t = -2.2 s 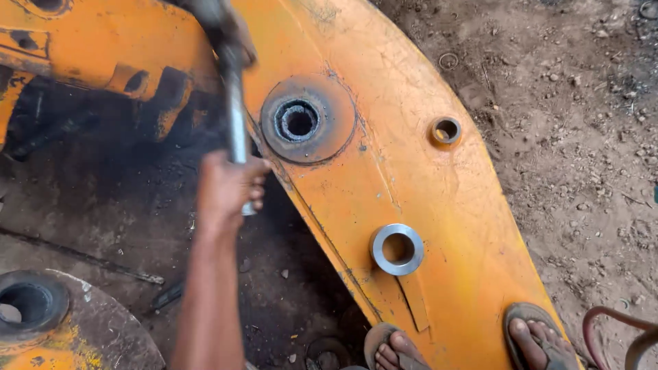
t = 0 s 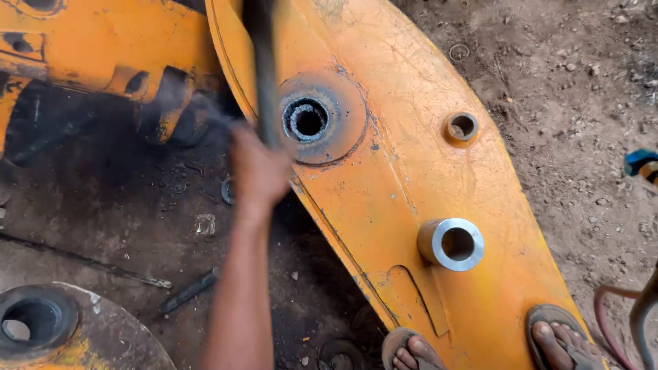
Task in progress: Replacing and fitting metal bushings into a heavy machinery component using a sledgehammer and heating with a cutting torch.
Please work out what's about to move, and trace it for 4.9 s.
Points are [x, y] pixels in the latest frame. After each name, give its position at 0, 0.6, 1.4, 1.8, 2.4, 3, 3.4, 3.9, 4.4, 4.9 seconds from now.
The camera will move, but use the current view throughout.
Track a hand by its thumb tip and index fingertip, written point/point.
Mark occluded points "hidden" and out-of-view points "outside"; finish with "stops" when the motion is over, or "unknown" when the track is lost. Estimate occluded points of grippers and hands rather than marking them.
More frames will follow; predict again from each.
steel-handled sledgehammer: [264, 62] [238, 62] [268, 110] [281, 132] [295, 158] [332, 221] [306, 224] [335, 199] [291, 88] [297, 132]
brass cutting torch: hidden hidden hidden hidden hidden [286, 228] [210, 350] [202, 357] [219, 316] [220, 325]
left hand: [290, 152]/[278, 151] [274, 125]/[260, 114] [293, 184]/[279, 178] [189, 134]/[193, 143] [295, 222]/[281, 213] [307, 269]/[302, 263] [186, 347]/[218, 328] [174, 362]/[213, 335] [191, 321]/[218, 307] [191, 328]/[219, 310]

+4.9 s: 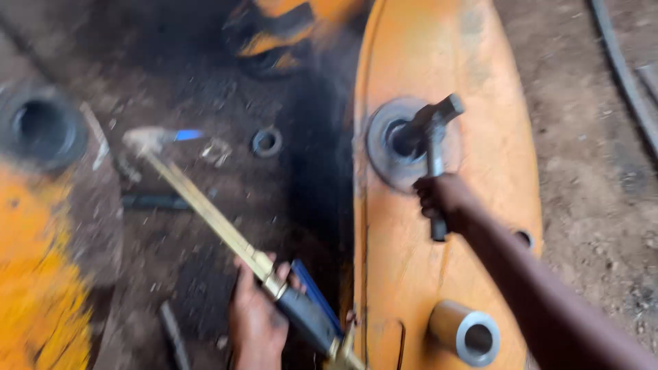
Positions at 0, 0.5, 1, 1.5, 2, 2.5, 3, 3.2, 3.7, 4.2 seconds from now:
steel-handled sledgehammer: [435, 149] outside [514, 103] [416, 164] [433, 155] [453, 145] [477, 198] [444, 239] [378, 281] [383, 314]
brass cutting torch: [263, 271] [260, 275] [271, 269] [262, 291] [264, 278] [270, 285] [299, 281] [313, 286] [317, 284] [614, 234]
worn, torch-scarred bushing: [402, 140] [402, 140] [402, 140] [402, 140] [402, 140] [293, 179] [191, 180] stops
left hand: [234, 255]/[270, 256] [231, 263]/[270, 263] [239, 259]/[276, 260] [232, 275]/[272, 274] [236, 268]/[272, 268] [240, 274]/[277, 273] [271, 271]/[306, 272] [287, 273]/[322, 278] [290, 266]/[329, 272] [616, 185]/[619, 210]
right hand: [416, 179]/[419, 181] [566, 153]/[567, 158] [509, 159]/[506, 163] [423, 195]/[425, 199] [586, 181]/[587, 182] [445, 183]/[452, 185] [483, 263]/[490, 254] [461, 313]/[472, 298] [400, 362]/[409, 340] [656, 313]/[620, 283]

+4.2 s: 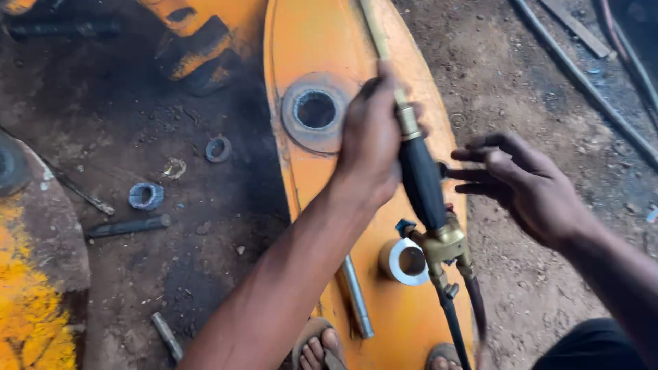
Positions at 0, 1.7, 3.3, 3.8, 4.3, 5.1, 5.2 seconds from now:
brass cutting torch: [404, 111] hidden hidden hidden [630, 148] [421, 176] [418, 183]
shiny steel bushing: [406, 261] [335, 105] [323, 106] [328, 105] [415, 286] [399, 296] [397, 297]
left hand: [385, 73]/[403, 93] [338, 125]/[327, 86] [318, 98]/[298, 95] [317, 104]/[305, 99] [400, 269]/[401, 264] [424, 292]/[443, 280] [426, 284]/[445, 282]

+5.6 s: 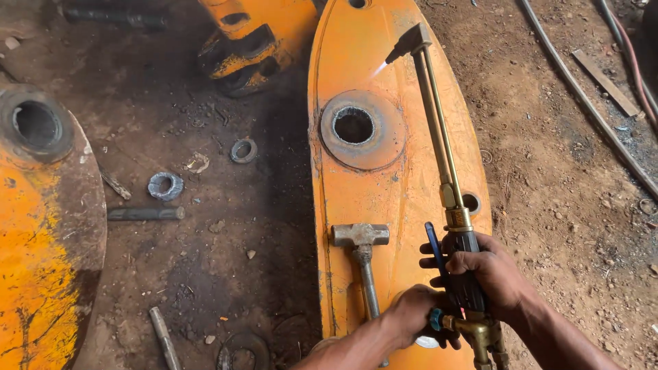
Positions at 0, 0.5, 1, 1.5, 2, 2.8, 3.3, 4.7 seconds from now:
brass cutting torch: [453, 202] [432, 223] stops
left hand: [450, 300]/[457, 314] [451, 246]/[425, 255] [455, 252]/[439, 255] stops
right hand: [453, 265]/[438, 245] [433, 270]/[430, 264] [434, 266]/[429, 270] [433, 264]/[430, 273] stops

